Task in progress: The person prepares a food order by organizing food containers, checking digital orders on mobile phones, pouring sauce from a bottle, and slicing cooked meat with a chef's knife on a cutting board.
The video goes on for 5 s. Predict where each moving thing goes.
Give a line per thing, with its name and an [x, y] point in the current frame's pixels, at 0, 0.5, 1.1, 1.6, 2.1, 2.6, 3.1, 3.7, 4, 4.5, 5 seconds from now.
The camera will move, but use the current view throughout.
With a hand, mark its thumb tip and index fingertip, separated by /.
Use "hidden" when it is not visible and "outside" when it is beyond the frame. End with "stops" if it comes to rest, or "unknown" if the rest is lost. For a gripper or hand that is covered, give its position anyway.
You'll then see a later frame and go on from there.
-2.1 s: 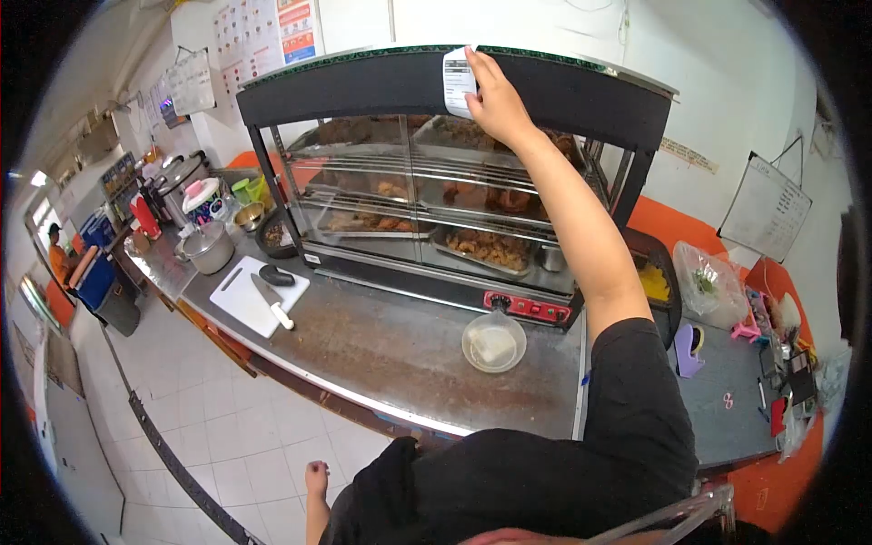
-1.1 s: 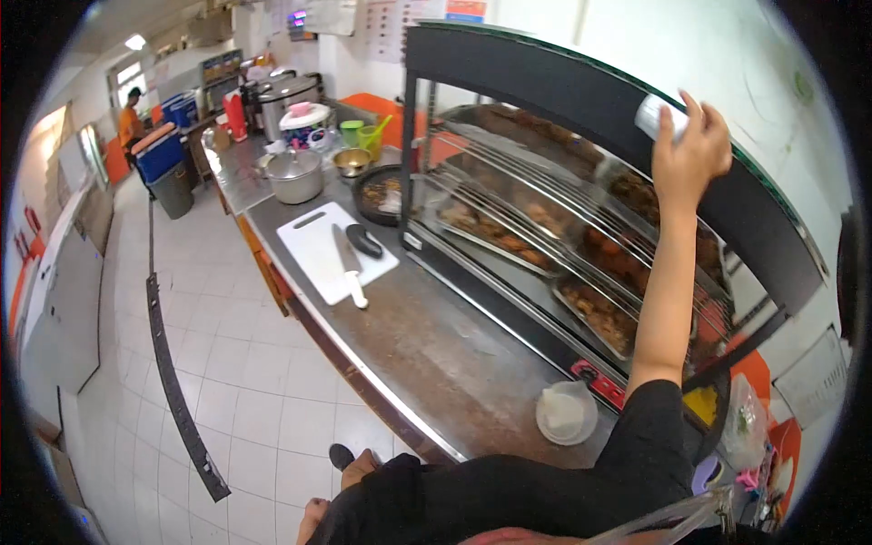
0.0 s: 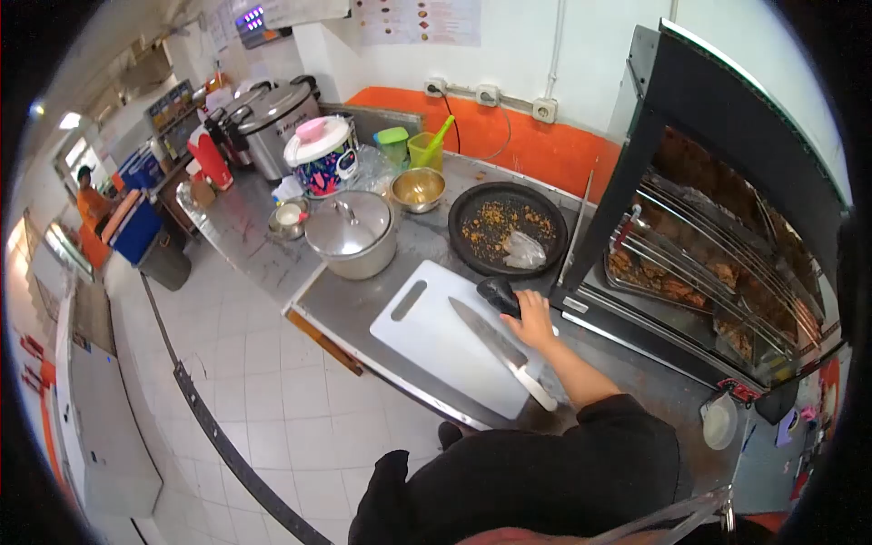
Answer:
black stone pestle: [499, 296] [522, 240] stops
sliding glass door with red handle: [688, 259] [688, 259] [688, 259] [688, 259] [688, 259] [698, 261] [733, 283] [743, 301] stops
oblong fried chicken fillet: hidden hidden hidden hidden hidden hidden hidden hidden hidden [629, 256] [535, 368]
left hand: [381, 495]/[378, 494] [393, 352]/[382, 334] [447, 362]/[435, 330] [508, 363]/[514, 362] [509, 393]/[508, 391] [496, 360]/[505, 357] [443, 324]/[448, 319] [435, 325]/[439, 320] [431, 329]/[434, 325] [421, 342]/[424, 339] [437, 355]/[441, 353]
right hand: [503, 319]/[516, 293] [504, 236]/[513, 227] [533, 321]/[534, 307] [548, 337]/[547, 315] [614, 330]/[594, 281] [618, 239]/[629, 236] [684, 208]/[684, 196] [703, 153]/[709, 142] [686, 155]/[691, 143] [652, 290]/[648, 269] [561, 403]/[565, 384]

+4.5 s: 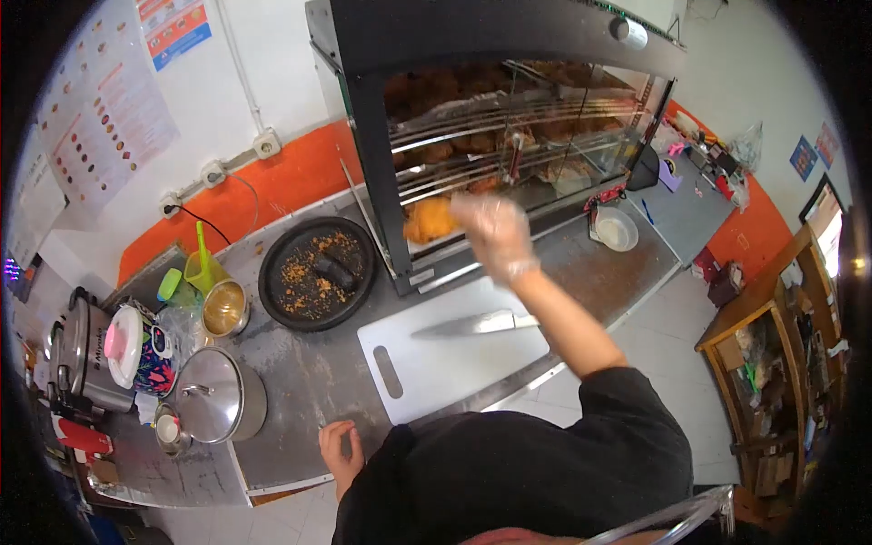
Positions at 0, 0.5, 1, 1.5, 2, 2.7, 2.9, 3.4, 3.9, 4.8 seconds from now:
white-handled chef's knife: [488, 323] [488, 323] [481, 324] [488, 319] [461, 329] [461, 336] [457, 342] [466, 320] [493, 316] [495, 324]
oblong fried chicken fillet: [431, 219] [444, 355] [444, 355] [444, 355] [444, 355] [444, 355] [444, 355] [444, 355] [449, 357] [447, 361]
left hand: [352, 431]/[351, 428] [372, 425]/[372, 422] [413, 380]/[408, 372] [422, 326]/[413, 319] [406, 325]/[393, 316] [410, 331]/[403, 325] [408, 331]/[399, 324] [397, 328]/[383, 319] [458, 377]/[434, 354] [457, 301]/[451, 291]
right hand: [473, 221]/[456, 210] [490, 351]/[477, 337] [519, 326]/[516, 318] [498, 334]/[508, 331] [483, 352]/[495, 350] [496, 353]/[499, 354] [489, 358]/[495, 360] [494, 347]/[505, 343] [515, 351]/[524, 352] [517, 356]/[520, 358]

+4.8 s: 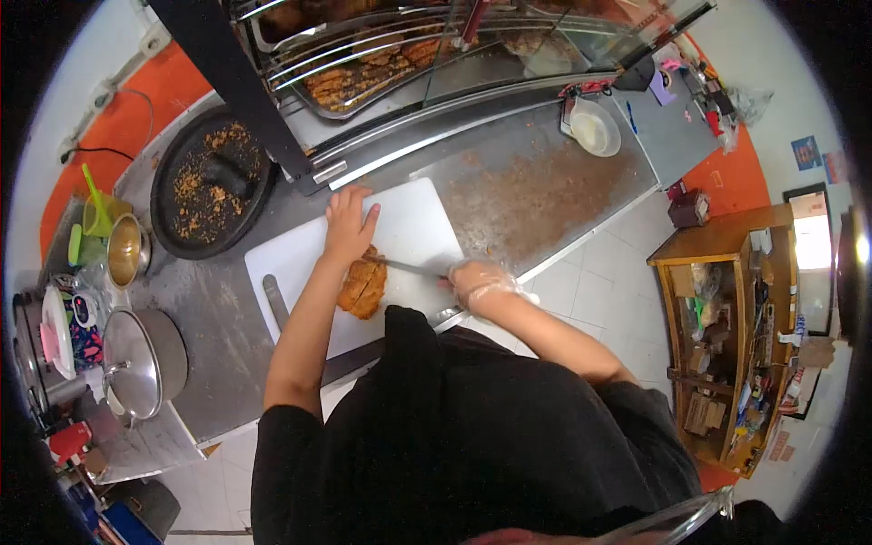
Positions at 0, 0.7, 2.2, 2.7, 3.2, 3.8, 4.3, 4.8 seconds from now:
white-handled chef's knife: [420, 270] [408, 294] [422, 281] [403, 302] [387, 301] [369, 299] [374, 319] [336, 330]
oblong fried chicken fillet: [364, 285] [364, 285] [358, 288] [355, 289] [359, 289] [345, 296] stops
left hand: [376, 206]/[370, 191] [365, 234]/[353, 214] [373, 336]/[337, 299] [368, 320]/[332, 290] [373, 329]/[344, 296] [356, 316]/[323, 291] [345, 246]/[338, 232] [238, 295]/[227, 288]
right hand: [454, 285]/[458, 283] [435, 310]/[443, 311] [445, 322]/[464, 323] [431, 339]/[450, 339] unknown

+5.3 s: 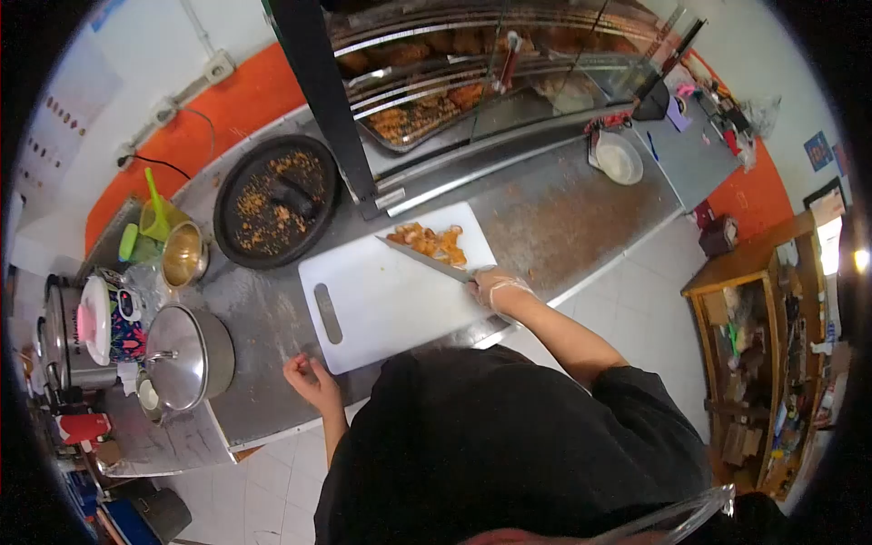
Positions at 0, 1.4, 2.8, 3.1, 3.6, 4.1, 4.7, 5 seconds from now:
white-handled chef's knife: [441, 266] [458, 282] stops
sliding glass door with red handle: [556, 68] [556, 68] [556, 68] [556, 68] [556, 68] [556, 68] [556, 68] [601, 45]
flat fried chicken fillet: hidden hidden [376, 317] [376, 314] [390, 235] hidden hidden hidden
left hand: [312, 361]/[302, 357] [332, 392]/[321, 391] [385, 350]/[361, 341] [374, 346]/[353, 338] [333, 370]/[322, 364] [318, 349]/[306, 344] [316, 343]/[307, 339] [316, 350]/[307, 346]
right hand: [469, 285]/[476, 284] outside [490, 274]/[479, 266] [415, 303]/[401, 296] [411, 261]/[364, 194] outside outside outside

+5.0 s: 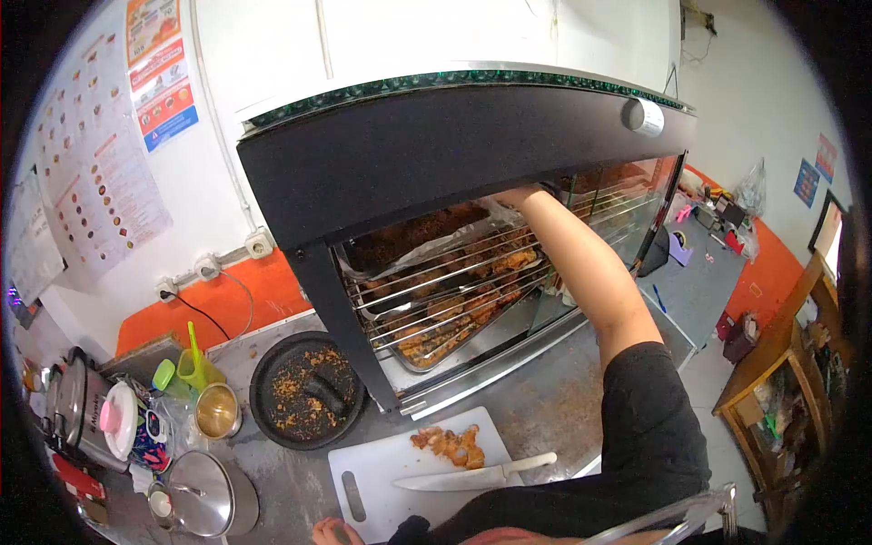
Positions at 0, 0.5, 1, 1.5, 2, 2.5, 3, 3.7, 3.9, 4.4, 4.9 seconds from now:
white-handled chef's knife: [477, 477] [477, 477] [477, 477] [477, 477] [477, 477] [477, 477] [477, 477] [477, 477] [477, 477] [467, 486] [447, 494]
left hand: [341, 523]/[332, 519] [344, 530]/[336, 527] [345, 530]/[339, 527] [342, 535]/[334, 533] [343, 536]/[334, 534] [346, 541]/[339, 538] outside outside outside [385, 523]/[372, 509] [395, 455]/[393, 447]
right hand: [458, 187]/[462, 148] [452, 191]/[454, 165] [410, 235]/[413, 217] [413, 218]/[416, 197] [434, 192]/[437, 174] [481, 163]/[480, 148] [505, 167]/[497, 162] [420, 491]/[420, 492] [459, 495]/[457, 487] [514, 494]/[505, 481] [477, 503]/[480, 496]

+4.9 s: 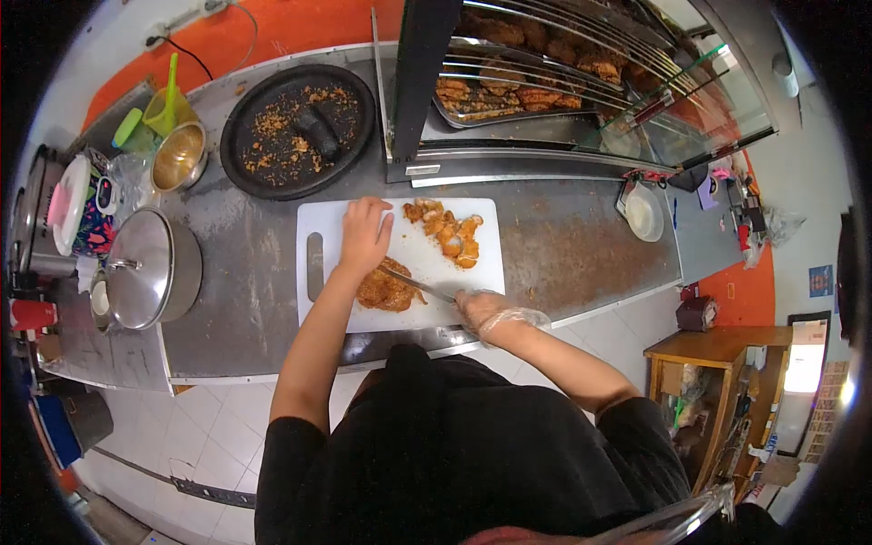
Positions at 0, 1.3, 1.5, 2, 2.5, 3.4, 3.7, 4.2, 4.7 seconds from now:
white-handled chef's knife: [429, 289] [421, 304] [409, 296] [406, 291] [490, 263] [419, 290] [415, 288] [406, 295] [404, 298]
left hand: [388, 221]/[387, 210] [374, 250]/[356, 231] [366, 247]/[347, 228] [361, 235]/[343, 216] [371, 314]/[395, 257] [388, 223]/[367, 197] [393, 222]/[385, 201] [381, 231]/[372, 207] [378, 234]/[365, 210]
right hand: [461, 312]/[464, 304] [453, 319]/[454, 315] [440, 310]/[445, 307] [430, 301]/[444, 298] [513, 302]/[521, 308] [454, 314]/[455, 313] [450, 312]/[451, 312] [437, 314]/[442, 315] [424, 317]/[435, 317]

